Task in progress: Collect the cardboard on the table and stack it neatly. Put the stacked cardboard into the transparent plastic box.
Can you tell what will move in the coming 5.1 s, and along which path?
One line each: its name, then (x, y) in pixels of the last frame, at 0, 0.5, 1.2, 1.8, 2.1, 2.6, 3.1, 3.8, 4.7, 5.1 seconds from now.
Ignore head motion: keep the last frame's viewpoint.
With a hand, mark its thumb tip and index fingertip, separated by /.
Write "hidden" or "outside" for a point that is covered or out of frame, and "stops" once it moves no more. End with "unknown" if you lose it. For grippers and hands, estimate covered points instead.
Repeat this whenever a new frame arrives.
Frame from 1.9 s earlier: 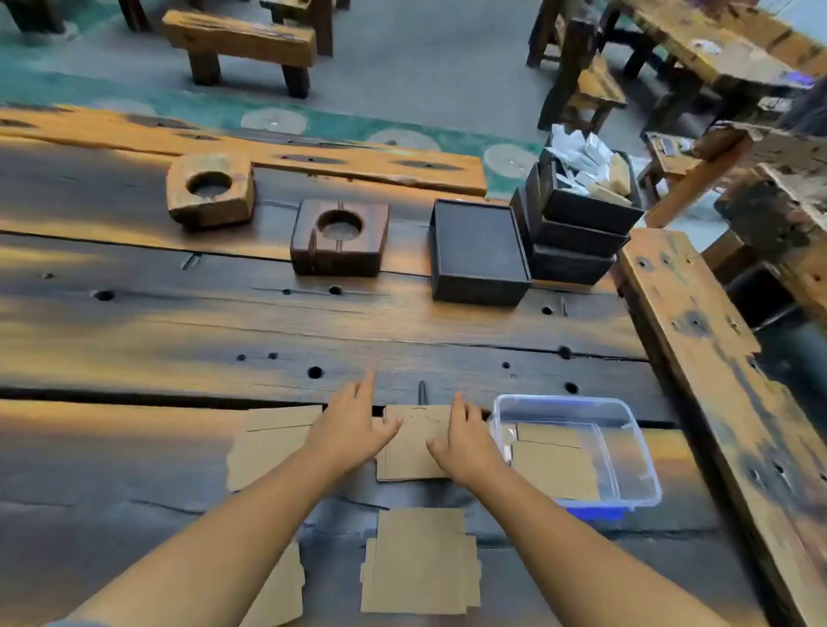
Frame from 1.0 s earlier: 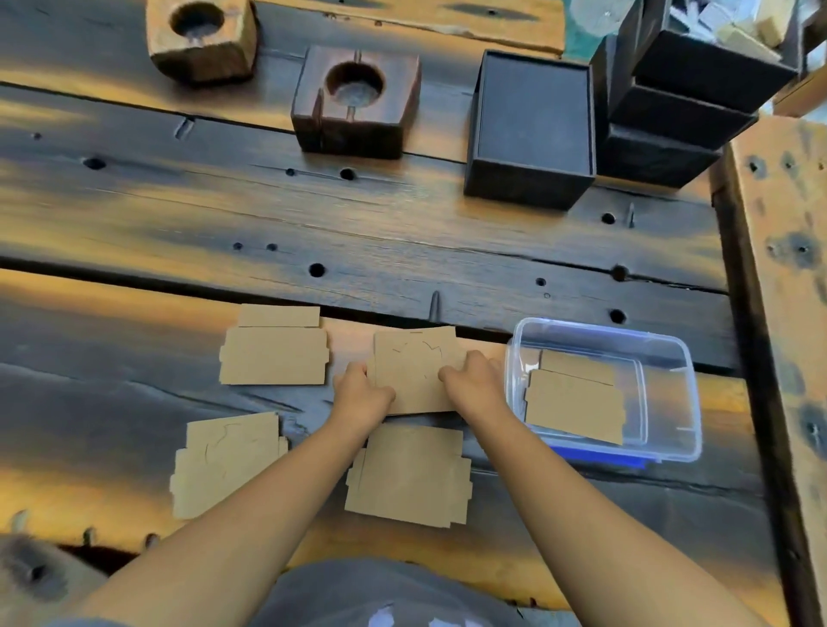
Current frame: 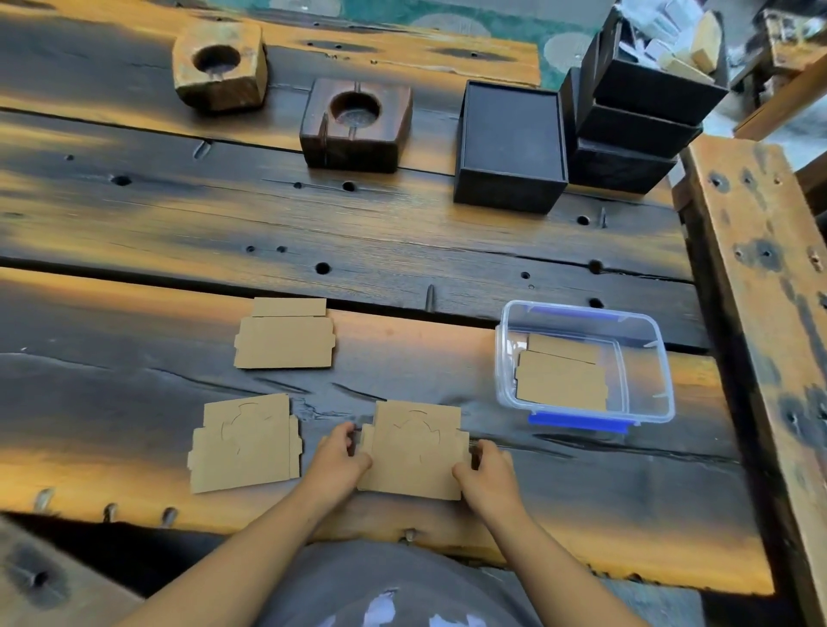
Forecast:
brown die-cut cardboard piece: (415, 449) (415, 446) (239, 438) (245, 446) (251, 400) (287, 326) (290, 326) (360, 375) (605, 360) (574, 373)
left hand: (366, 458)/(359, 430) (382, 460)/(384, 443) (194, 464)/(213, 437) (204, 464)/(210, 445) (217, 407)/(229, 395) (251, 328)/(263, 321) (267, 328)/(250, 320) (334, 370)/(319, 357) (590, 354)/(576, 342) (564, 365)/(535, 345)
right hand: (460, 470)/(463, 460) (447, 446)/(448, 442) (280, 439)/(274, 438) (279, 449)/(282, 442) (284, 402)/(289, 400) (315, 327)/(327, 328) (310, 327)/(325, 327) (380, 368)/(396, 368) (627, 362)/(622, 355) (593, 372)/(596, 372)

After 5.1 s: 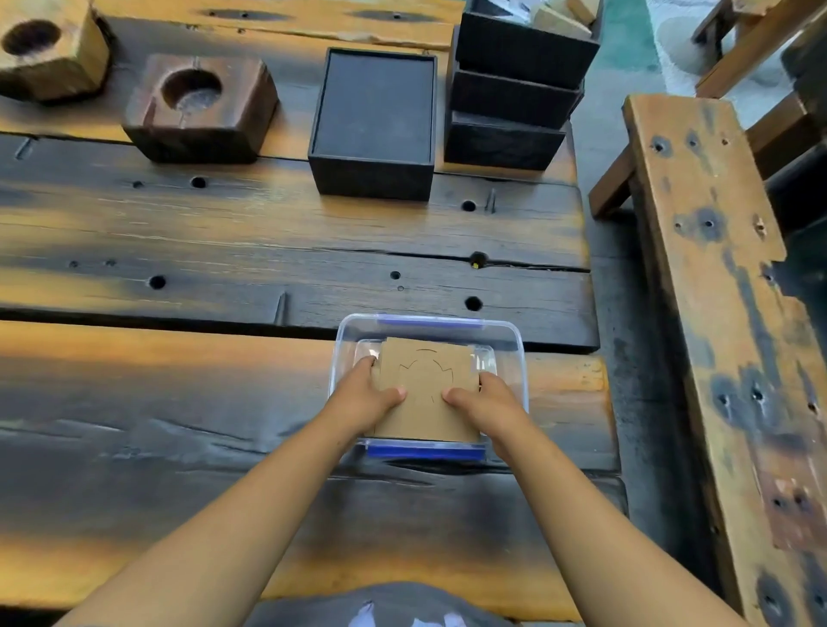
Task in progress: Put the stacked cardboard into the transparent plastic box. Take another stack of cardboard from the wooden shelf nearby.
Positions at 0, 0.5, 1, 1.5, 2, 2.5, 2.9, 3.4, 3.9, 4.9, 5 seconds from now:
brown die-cut cardboard piece: (425, 390) (426, 391) (426, 394) (425, 394) (423, 414) stops
left hand: (406, 385)/(385, 361) (414, 389)/(396, 371) (418, 392)/(392, 377) (417, 392)/(381, 371) (402, 412)/(409, 377) outside unknown
right hand: (442, 390)/(457, 385) (437, 377)/(457, 374) (436, 382)/(464, 377) (434, 389)/(468, 374) (461, 459)/(488, 438) outside unknown

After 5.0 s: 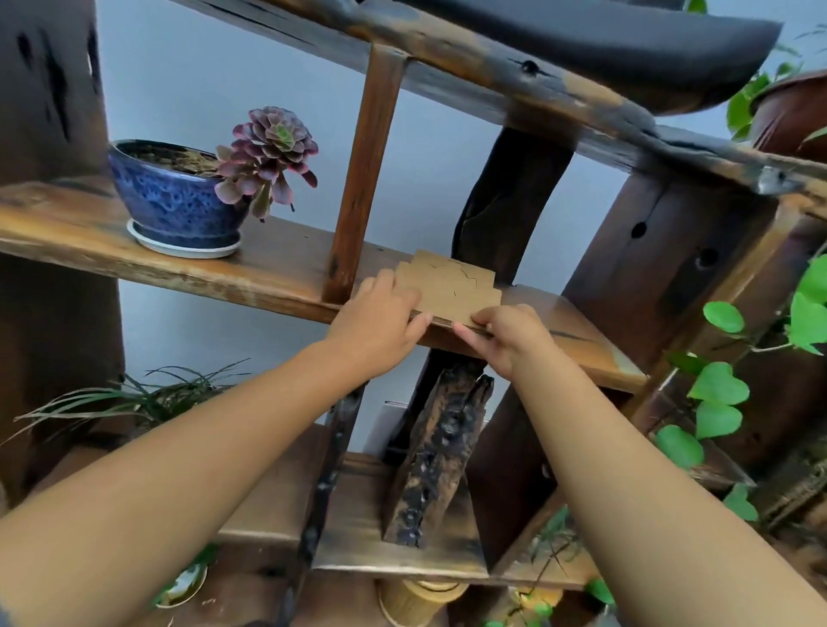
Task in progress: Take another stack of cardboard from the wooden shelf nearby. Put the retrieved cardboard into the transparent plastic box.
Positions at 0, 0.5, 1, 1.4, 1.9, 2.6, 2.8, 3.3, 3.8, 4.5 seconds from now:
stack of brown cardboard: (446, 290) outside hidden hidden hidden hidden hidden hidden hidden hidden
left hand: (428, 312)/(411, 297) (756, 621)/(720, 571) unknown
right hand: (466, 322)/(471, 311) outside unknown

